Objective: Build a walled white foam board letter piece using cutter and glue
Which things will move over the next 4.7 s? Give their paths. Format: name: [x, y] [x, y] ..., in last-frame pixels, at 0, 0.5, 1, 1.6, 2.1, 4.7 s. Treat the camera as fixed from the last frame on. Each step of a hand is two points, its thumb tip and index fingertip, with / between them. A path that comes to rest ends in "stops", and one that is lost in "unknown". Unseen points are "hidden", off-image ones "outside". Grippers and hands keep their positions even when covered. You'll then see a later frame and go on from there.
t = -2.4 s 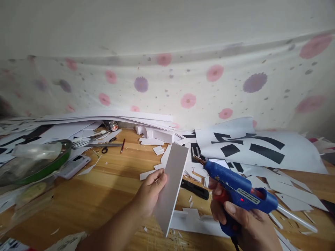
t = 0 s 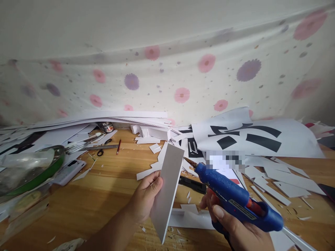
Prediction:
blue hot glue gun: hidden [231, 200] [227, 200] [225, 204] [226, 204] [208, 214]
rectangular white foam board strip: [167, 190] [165, 189] [164, 188] [164, 186] [164, 186] [154, 175]
left hand: [163, 176]/[171, 173] [161, 175]/[167, 175] [159, 174]/[163, 180] [159, 174]/[164, 178] [159, 173]/[164, 179] [148, 165]/[155, 173]

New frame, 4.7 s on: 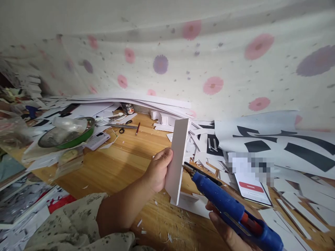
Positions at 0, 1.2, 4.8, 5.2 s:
blue hot glue gun: [230, 209] [224, 209] outside outside
rectangular white foam board strip: [177, 160] [172, 154] [178, 162] [191, 190]
left hand: [175, 149]/[177, 158] [169, 145]/[173, 153] [183, 161]/[181, 157] [187, 189]/[183, 189]
right hand: [212, 214]/[213, 213] [207, 215]/[210, 216] outside outside

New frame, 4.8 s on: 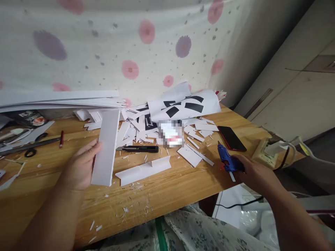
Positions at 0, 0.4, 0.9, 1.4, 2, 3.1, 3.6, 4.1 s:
blue hot glue gun: [228, 160] [220, 160] stops
rectangular white foam board strip: [106, 148] [121, 162] [153, 169] [148, 169] [148, 167] [147, 170] stops
left hand: [108, 144]/[109, 142] [114, 164]/[115, 166] [137, 173]/[136, 179] [111, 176]/[113, 180] [113, 177]/[113, 181] [114, 179]/[115, 182] stops
right hand: [236, 167]/[231, 159] [232, 166]/[223, 156] [168, 166]/[172, 163] [170, 162]/[173, 162] [168, 162]/[171, 162] [171, 162]/[169, 163] stops

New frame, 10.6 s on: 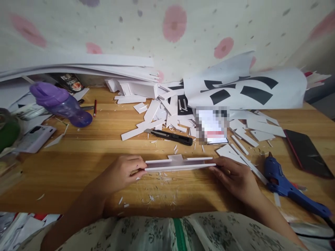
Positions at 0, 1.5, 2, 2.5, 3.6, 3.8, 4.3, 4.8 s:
left hand: [145, 168]/[144, 174] [146, 166]/[145, 171] [146, 166]/[146, 169] [147, 164]/[146, 168] [145, 164]/[145, 166] [143, 162]/[145, 161] [144, 158]/[148, 160] [145, 159]/[149, 159]
right hand: [213, 167]/[209, 165] [212, 164]/[209, 161] [211, 162]/[208, 159] [211, 161]/[207, 160] [226, 153]/[221, 148] [211, 162]/[207, 154] [211, 159]/[207, 157] [211, 161]/[204, 159]

